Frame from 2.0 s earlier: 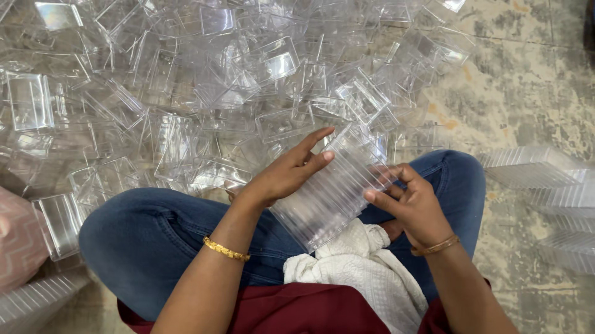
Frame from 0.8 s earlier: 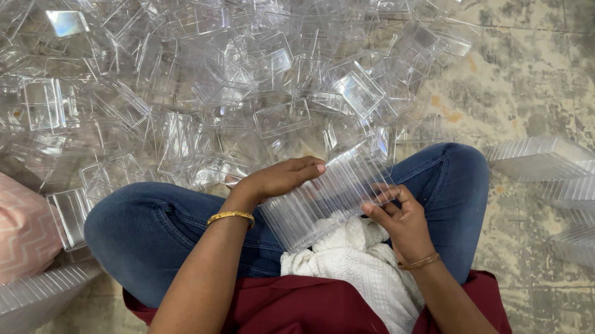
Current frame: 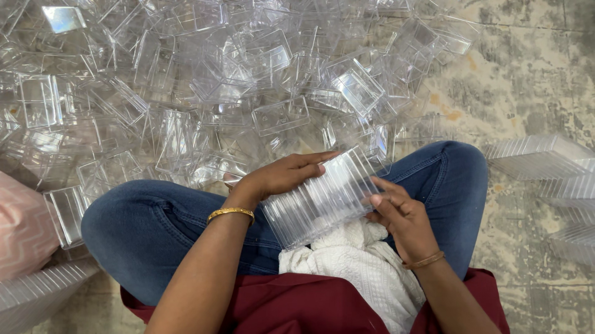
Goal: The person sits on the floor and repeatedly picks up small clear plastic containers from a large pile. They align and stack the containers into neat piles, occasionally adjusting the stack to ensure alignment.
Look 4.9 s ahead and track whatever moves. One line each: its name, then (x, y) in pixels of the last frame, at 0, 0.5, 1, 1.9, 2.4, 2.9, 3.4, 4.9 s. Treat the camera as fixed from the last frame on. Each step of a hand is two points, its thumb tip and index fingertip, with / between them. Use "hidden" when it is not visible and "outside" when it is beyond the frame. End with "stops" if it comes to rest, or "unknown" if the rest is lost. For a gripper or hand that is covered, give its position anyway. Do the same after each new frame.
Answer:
stack of clear plastic containers: (321, 197) (322, 199) (321, 196) (315, 192) (355, 182) (540, 169) (573, 149) (563, 140)
stack of clear plastic containers: hidden hidden hidden hidden hidden (307, 201) (263, 140) (244, 99)
left hand: (326, 170)/(337, 154) (325, 172)/(337, 156) (324, 167)/(332, 153) (308, 198)/(311, 158) (339, 177)/(336, 144) (319, 166)/(312, 122) (236, 112)/(241, 98) (187, 73)/(203, 58)
right hand: (379, 199)/(368, 202) (373, 206)/(366, 208) (359, 210)/(367, 201) (332, 226)/(368, 168) (363, 223)/(372, 187) (507, 187)/(560, 174) (548, 148)/outside (271, 164)/(263, 156)

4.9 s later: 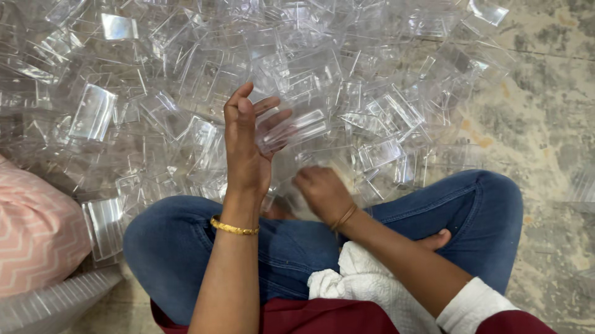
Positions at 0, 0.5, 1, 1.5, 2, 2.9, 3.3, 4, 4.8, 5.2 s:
stack of clear plastic containers: (290, 128) (341, 177) (355, 174) (352, 169) (351, 167) (357, 149) (363, 154) (339, 121) (334, 122) (319, 109)
left hand: (243, 105)/(251, 84) (337, 145)/(330, 122) (360, 191)/(362, 147) (347, 161)/(344, 133) (348, 146)/(349, 120) (341, 139)/(339, 109) (344, 137)/(345, 119) (309, 102)/(317, 102) (313, 104)/(314, 101) (290, 96)/(297, 86)
right hand: (302, 185)/(294, 177) (399, 112)/(399, 109) (378, 140)/(398, 104) (380, 153)/(371, 142) (367, 183)/(363, 152) (446, 153)/(440, 132) (369, 180)/(383, 147) (441, 120)/(439, 110) (389, 137)/(389, 109) (429, 146)/(435, 113)

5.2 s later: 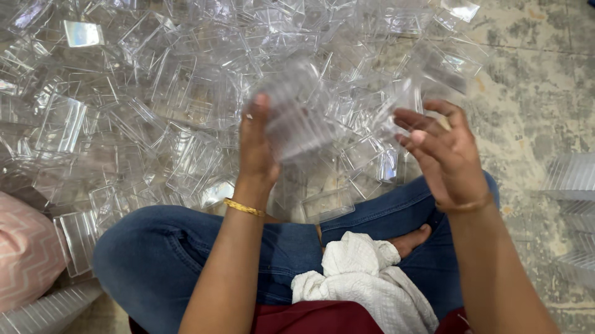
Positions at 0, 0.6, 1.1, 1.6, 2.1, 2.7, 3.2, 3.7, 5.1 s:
stack of clear plastic containers: (296, 113) (264, 93) (256, 91) (288, 108) (308, 108) (287, 99) (294, 107) (316, 123) (271, 102)
clear plastic container: hidden hidden hidden (387, 70) (333, 85) hidden hidden hidden hidden
left hand: (264, 101)/(273, 90) (220, 95)/(244, 73) (213, 95)/(236, 74) (258, 93)/(266, 87) (277, 86)/(272, 85) (244, 86)/(254, 80) (265, 90)/(267, 85) (288, 105)/(284, 90) (233, 88)/(237, 75)
right hand: (402, 145)/(408, 112) (335, 209)/(325, 185) (315, 153)/(315, 136) (399, 71)/(399, 65) (353, 84)/(350, 78) (313, 139)/(317, 110) (395, 101)/(406, 51) (361, 127)/(358, 104) (320, 149)/(317, 144)

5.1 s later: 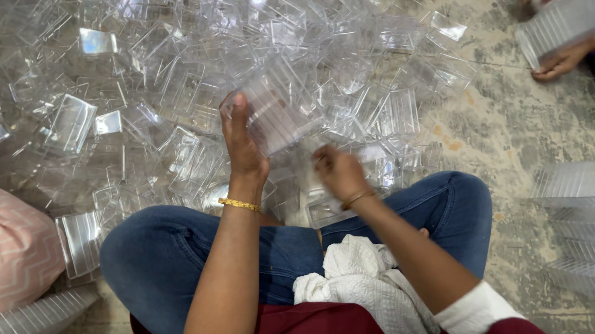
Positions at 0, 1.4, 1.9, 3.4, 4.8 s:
stack of clear plastic containers: (277, 106) (303, 116) (332, 141) (331, 130) (361, 147)
left hand: (243, 91)/(244, 81) (277, 99)/(275, 93) (308, 116)/(305, 110) (297, 111)/(297, 108) (314, 127)/(317, 113)
right hand: (320, 154)/(318, 149) (354, 161)/(350, 137) (373, 127)/(376, 104) (373, 199)/(361, 167) (390, 163)/(396, 141)

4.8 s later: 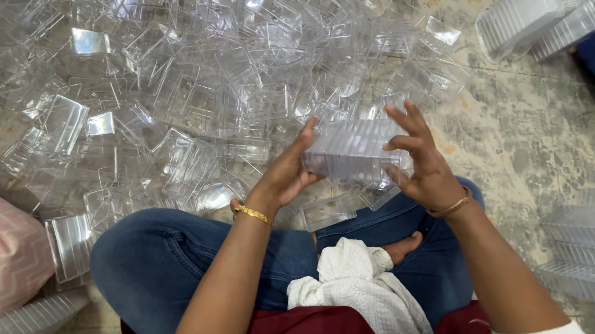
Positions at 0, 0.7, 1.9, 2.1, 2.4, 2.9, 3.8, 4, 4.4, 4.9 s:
stack of clear plastic containers: (355, 150) (351, 125) (325, 184) (324, 183) (313, 190) (300, 147) (295, 157) (293, 159) (285, 154) (288, 153)
clear plastic container: hidden hidden hidden hidden (364, 155) (357, 178) (319, 215) (322, 205) (319, 209) (320, 211)
left hand: (309, 131)/(312, 116) (332, 148)/(299, 109) (334, 156)/(323, 148) (332, 156)/(321, 148) (327, 154)/(316, 145) (285, 109)/(284, 109) (282, 122)/(280, 121) (281, 124)/(277, 121) (272, 120)/(264, 117) (275, 119)/(265, 113)
right hand: (384, 167)/(390, 145) (409, 119)/(391, 98) (357, 166)/(351, 149) (360, 162)/(354, 147) (377, 153)/(373, 137) (369, 196)/(366, 155) (337, 225)/(318, 197) (340, 219)/(321, 186) (339, 217)/(317, 192) (332, 225)/(324, 192)

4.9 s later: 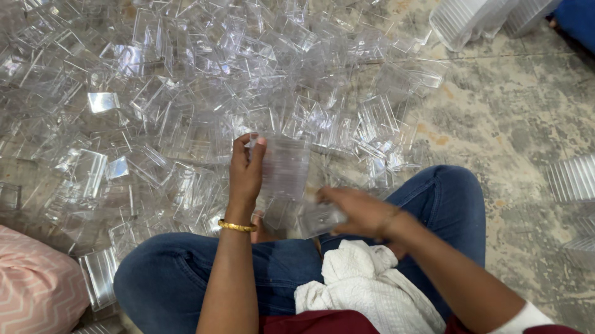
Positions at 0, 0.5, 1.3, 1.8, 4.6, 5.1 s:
stack of clear plastic containers: (283, 167) (314, 182) (304, 174) (315, 169) outside outside
clear plastic container: hidden hidden (380, 123) (336, 130) hidden hidden
left hand: (265, 139)/(258, 135) (305, 155)/(303, 137) (278, 135)/(288, 128) (283, 139)/(297, 134) unknown
right hand: (335, 229)/(323, 199) (326, 159)/(319, 138) (389, 127)/(388, 119) (361, 137)/(355, 128) outside outside

